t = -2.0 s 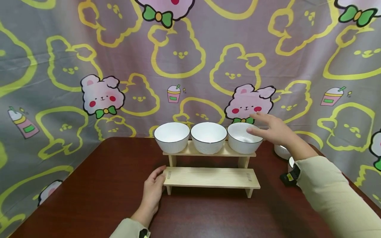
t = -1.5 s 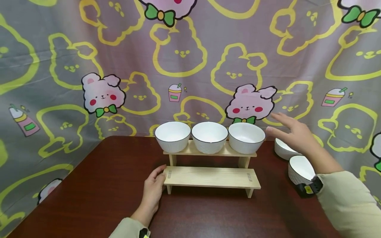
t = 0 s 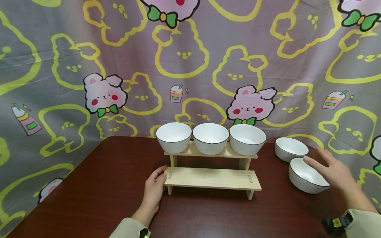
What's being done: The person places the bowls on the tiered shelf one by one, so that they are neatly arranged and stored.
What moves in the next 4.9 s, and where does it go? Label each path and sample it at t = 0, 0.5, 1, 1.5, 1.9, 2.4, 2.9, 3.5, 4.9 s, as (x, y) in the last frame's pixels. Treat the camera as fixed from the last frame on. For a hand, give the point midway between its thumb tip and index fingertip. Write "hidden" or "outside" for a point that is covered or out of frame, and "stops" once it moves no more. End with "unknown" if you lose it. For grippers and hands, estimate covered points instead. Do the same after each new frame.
white textured bowl with dark rim: (309, 176) (309, 176) (310, 175) (310, 175) (311, 175) (312, 174) (311, 167) (309, 159) (290, 138)
right hand: (314, 152) (309, 160) (305, 165) (306, 166) (308, 167) (309, 164) (306, 157) (307, 149) (287, 129)

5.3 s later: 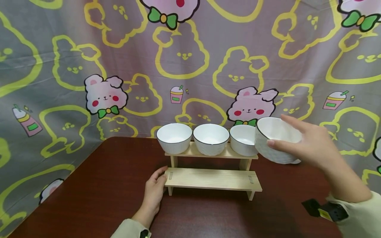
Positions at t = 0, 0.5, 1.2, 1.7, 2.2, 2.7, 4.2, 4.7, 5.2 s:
white textured bowl with dark rim: (280, 140) (261, 140) (230, 151) (212, 166) (196, 176) (191, 177) stops
right hand: (276, 128) (256, 129) (225, 142) (207, 160) (192, 172) (186, 173) (193, 158) (217, 139) (248, 125)

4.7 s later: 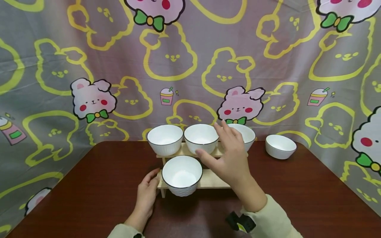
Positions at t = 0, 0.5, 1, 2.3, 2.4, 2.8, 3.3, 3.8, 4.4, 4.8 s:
right hand: (206, 138) (235, 122) (262, 114) (278, 123) (278, 124) (282, 130) (283, 137) (279, 140) stops

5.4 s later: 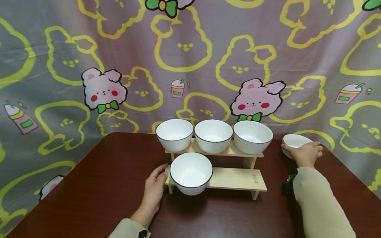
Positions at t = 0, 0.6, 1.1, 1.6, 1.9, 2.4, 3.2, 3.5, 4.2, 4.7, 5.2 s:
white bowl with dark rim: (298, 147) (300, 146) (302, 143) (304, 138) (306, 136) (311, 134) (310, 130) (306, 135) (279, 156) (257, 178) (244, 183)
right hand: (302, 144) (304, 142) (304, 139) (307, 133) (309, 131) (316, 127) (316, 120) (311, 124) (282, 149) (258, 174) (246, 181)

